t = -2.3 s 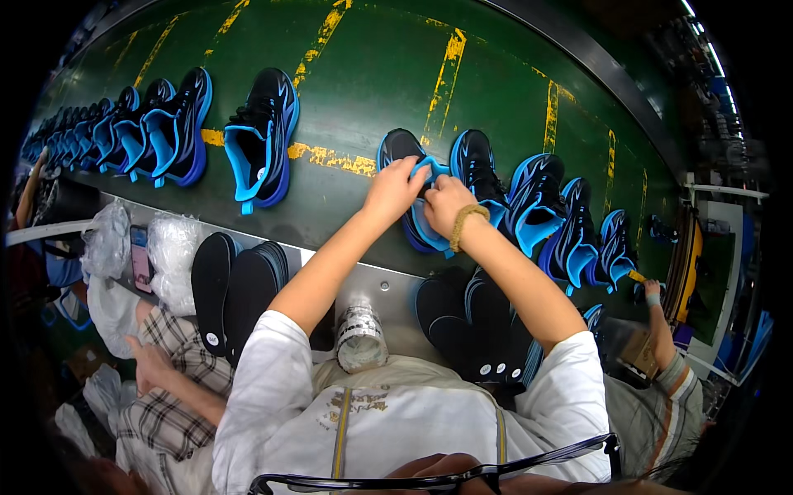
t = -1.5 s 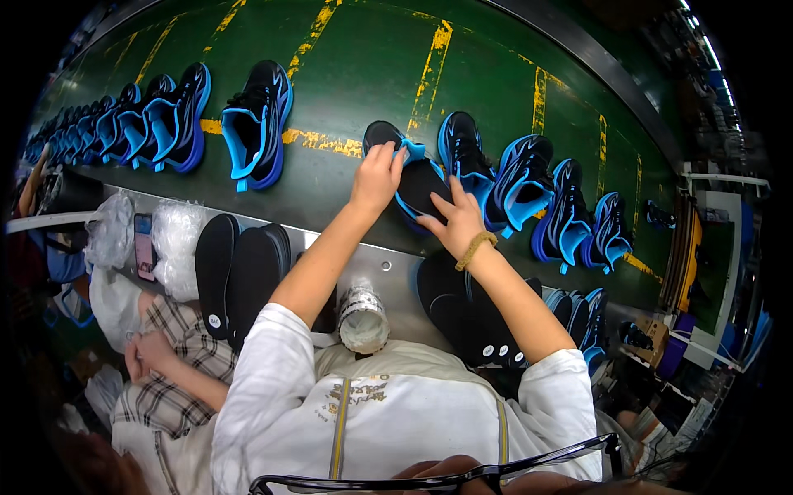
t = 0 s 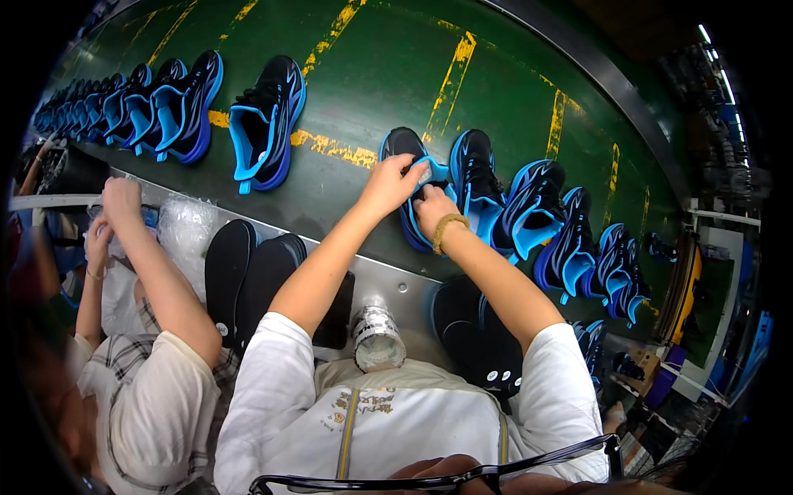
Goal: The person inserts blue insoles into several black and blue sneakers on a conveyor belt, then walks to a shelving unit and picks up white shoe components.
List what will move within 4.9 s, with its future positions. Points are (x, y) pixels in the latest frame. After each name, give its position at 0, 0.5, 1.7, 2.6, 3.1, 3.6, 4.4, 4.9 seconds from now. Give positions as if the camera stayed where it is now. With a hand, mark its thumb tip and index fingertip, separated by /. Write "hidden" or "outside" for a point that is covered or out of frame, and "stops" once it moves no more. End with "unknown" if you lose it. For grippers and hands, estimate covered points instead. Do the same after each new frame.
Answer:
black and blue sneaker: (477, 183) (477, 183) (477, 183) (477, 183) (477, 183) (477, 183) (483, 203) (488, 217)
black and blue sneaker: (530, 208) (530, 208) (530, 208) (530, 208) (530, 208) (555, 212) (548, 206) (548, 206)
black insole with blue underside: hidden hidden hidden hidden hidden hidden (558, 303) (498, 226)
left hand: (426, 164)/(412, 171) (427, 169)/(418, 166) (438, 178)/(432, 164) (425, 185)/(425, 169) (398, 184)/(397, 172) (391, 163)/(386, 157) (488, 172)/(474, 166) (496, 193)/(481, 201)
right hand: (418, 208)/(418, 206) (416, 215)/(407, 195) (412, 210)/(414, 198) (433, 250)/(441, 241) (435, 265)/(440, 255) (550, 264)/(553, 254) (554, 293)/(550, 289) (487, 234)/(485, 234)

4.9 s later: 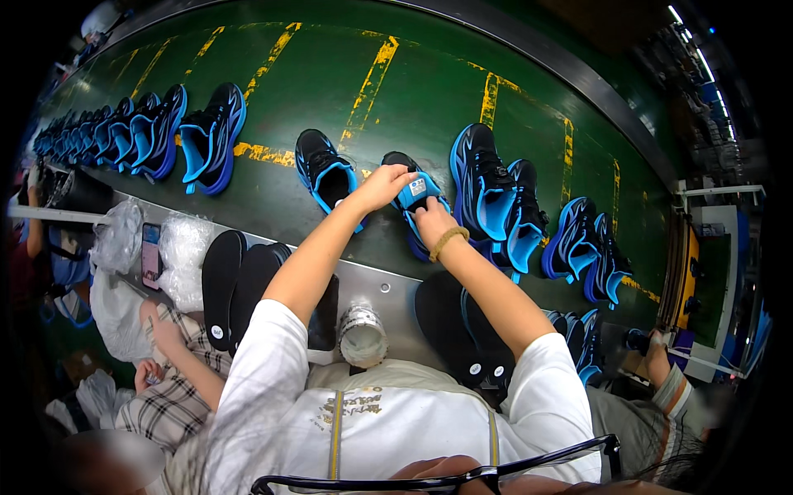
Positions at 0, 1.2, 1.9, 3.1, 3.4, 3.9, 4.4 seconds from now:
black and blue sneaker: (481, 186) (481, 186) (481, 186) (477, 183) (508, 198) stops
black and blue sneaker: (522, 215) (522, 215) (522, 215) (522, 215) (555, 213) stops
black insole with blue underside: (424, 208) (422, 213) hidden (439, 217) stops
black insole with blue underside: hidden hidden hidden hidden hidden (478, 319) (491, 332)
left hand: (415, 174)/(404, 186) (411, 187)/(403, 197) (415, 188)/(406, 194) (388, 194)/(387, 183) (392, 195)/(393, 188) (405, 204)/(392, 183) (392, 190)/(388, 184)
right hand: (420, 220)/(421, 222) (424, 229)/(426, 228) (424, 231)/(424, 229) (475, 240)/(482, 230) (529, 256)/(535, 237) (476, 365)/(493, 334) (487, 371)/(503, 342)

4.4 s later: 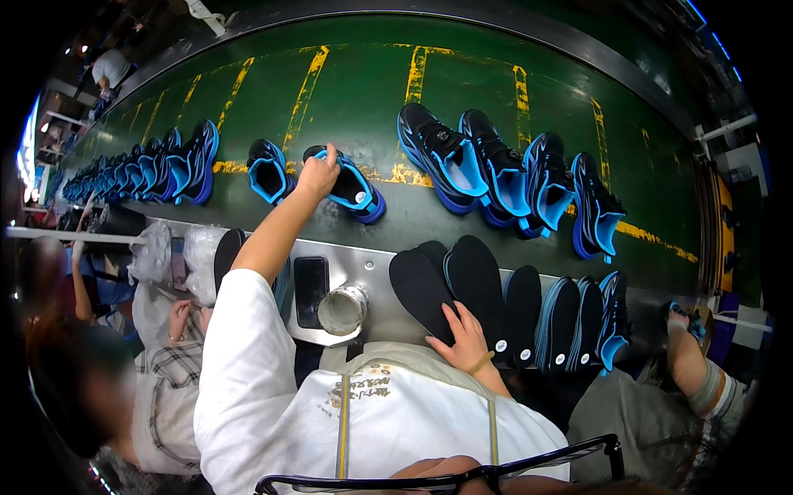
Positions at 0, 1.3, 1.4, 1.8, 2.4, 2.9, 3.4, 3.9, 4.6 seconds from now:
black and blue sneaker: (441, 157) (436, 170) (440, 174) (437, 172) (436, 175) stops
black insole with blue underside: (424, 293) (474, 181) (462, 184) (449, 173) (449, 175) (452, 180) (455, 179) (445, 187) (445, 187)
left hand: (328, 174)/(325, 170) (440, 137)/(419, 145) (440, 145)/(418, 159) (445, 147)/(433, 155) (446, 148)/(442, 156) (444, 150)/(438, 150) (444, 166)/(433, 150) (438, 168)/(428, 157) (427, 155)/(421, 155)
right hand: (433, 340)/(446, 306) (502, 207)/(507, 206) (484, 208)/(488, 208) (441, 190)/(449, 191) (444, 194)/(446, 195) (467, 224)/(459, 213) (458, 215)/(454, 209) (459, 231)/(463, 224) (541, 225)/(549, 215)

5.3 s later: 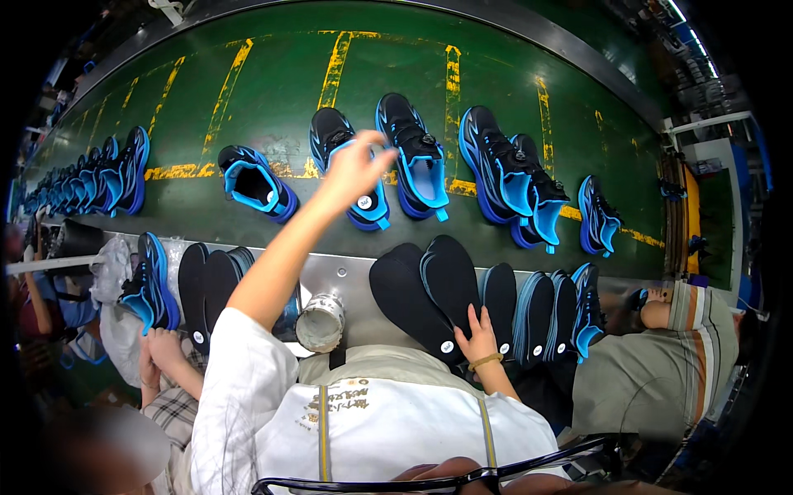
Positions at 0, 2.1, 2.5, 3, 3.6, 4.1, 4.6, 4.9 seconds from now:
black and blue sneaker: (413, 156) (421, 172) (422, 171) (411, 172) stops
black insole with blue underside: (451, 282) hidden hidden hidden (427, 187) stops
left hand: (391, 155)/(379, 146) (440, 147)/(431, 145) (423, 138)/(420, 131) (421, 146)/(418, 137) (411, 156)/(405, 154) (407, 169)/(408, 164) (429, 168)/(431, 175) (429, 162)/(422, 168)
right hand: (456, 331)/(471, 305) (446, 193)/(445, 186) (450, 205)/(451, 204) (440, 196)/(439, 181) (446, 244)/(446, 235) (445, 237)/(451, 225) (443, 339)/(455, 318) (452, 352)/(468, 331)

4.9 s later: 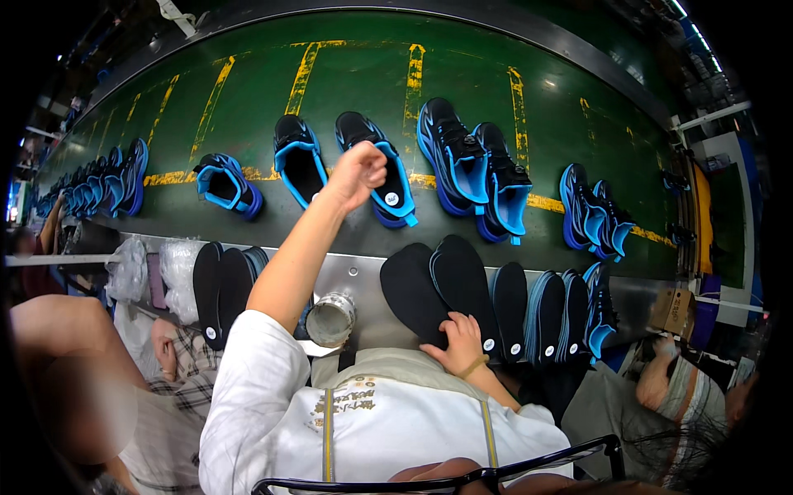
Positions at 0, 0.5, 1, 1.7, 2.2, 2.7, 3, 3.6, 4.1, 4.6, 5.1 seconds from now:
black and blue sneaker: (452, 156) (449, 146) (450, 174) (449, 174) (445, 176) (449, 175) (449, 176) (444, 177) (447, 178) (448, 172) (447, 179)
black insole with blue underside: (462, 286) (518, 192) (462, 179) (461, 183) (460, 179) (463, 182) (463, 181) (464, 181) (465, 182) (462, 193) (474, 197)
left hand: (378, 150)/(371, 157) (462, 164)/(458, 150) (464, 142)/(442, 157) (463, 146)/(448, 158) (459, 149)/(445, 163) (461, 153)/(450, 163) (463, 154)/(451, 158) (476, 178)/(461, 165) (456, 156)/(443, 162) (460, 171)/(456, 157) (446, 195)/(443, 187)
right hand: (429, 346)/(445, 324) (524, 236)/(529, 237) (463, 196)/(466, 197) (461, 213)/(465, 210) (450, 202)/(449, 203) (448, 211)/(452, 203) (460, 221)/(454, 208) (435, 188)/(435, 174) (459, 215)/(450, 199) (450, 232)/(472, 232) (460, 264)/(468, 259)

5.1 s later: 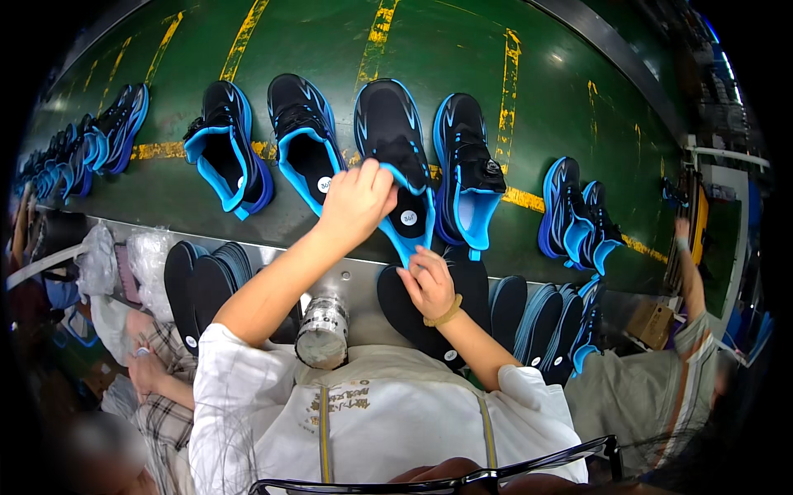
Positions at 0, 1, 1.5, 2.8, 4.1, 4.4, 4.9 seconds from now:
black insole with blue underside: hidden (474, 298) (582, 294) (496, 186) (476, 187) (493, 202) (504, 232)
left hand: (391, 187)/(385, 178) (390, 158)/(394, 148) (495, 170)/(498, 143) (488, 145)/(469, 151) (492, 154)/(470, 137) (493, 164)/(492, 154) (478, 216)/(478, 211)
right hand: (403, 269)/(412, 266) (472, 336)/(489, 314) (575, 294)/(572, 292) (476, 221)/(491, 211) (473, 219)/(469, 209) (473, 240)/(484, 237) (492, 286)/(492, 274)

